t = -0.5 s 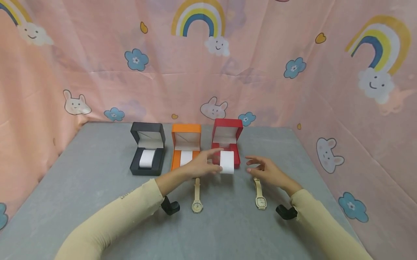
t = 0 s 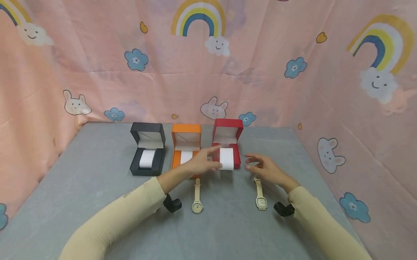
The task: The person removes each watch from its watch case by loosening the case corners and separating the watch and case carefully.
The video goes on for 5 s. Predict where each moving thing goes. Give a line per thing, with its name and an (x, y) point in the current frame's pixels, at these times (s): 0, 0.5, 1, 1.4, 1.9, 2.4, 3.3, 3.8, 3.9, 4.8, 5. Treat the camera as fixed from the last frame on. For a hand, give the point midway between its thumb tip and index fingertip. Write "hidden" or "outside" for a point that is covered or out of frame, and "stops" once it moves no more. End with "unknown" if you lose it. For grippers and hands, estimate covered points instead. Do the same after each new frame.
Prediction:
white watch cushion: (226, 159) (224, 155) (225, 152) (225, 151) (224, 150) (227, 151) (227, 150) (227, 151) stops
left hand: (228, 155) (226, 151) (227, 148) (227, 147) (226, 146) (229, 147) (229, 147) (230, 147) (230, 147) (232, 152) (232, 153)
right hand: (251, 161) (248, 160) (247, 157) (246, 156) (243, 155) (243, 154) (246, 152) stops

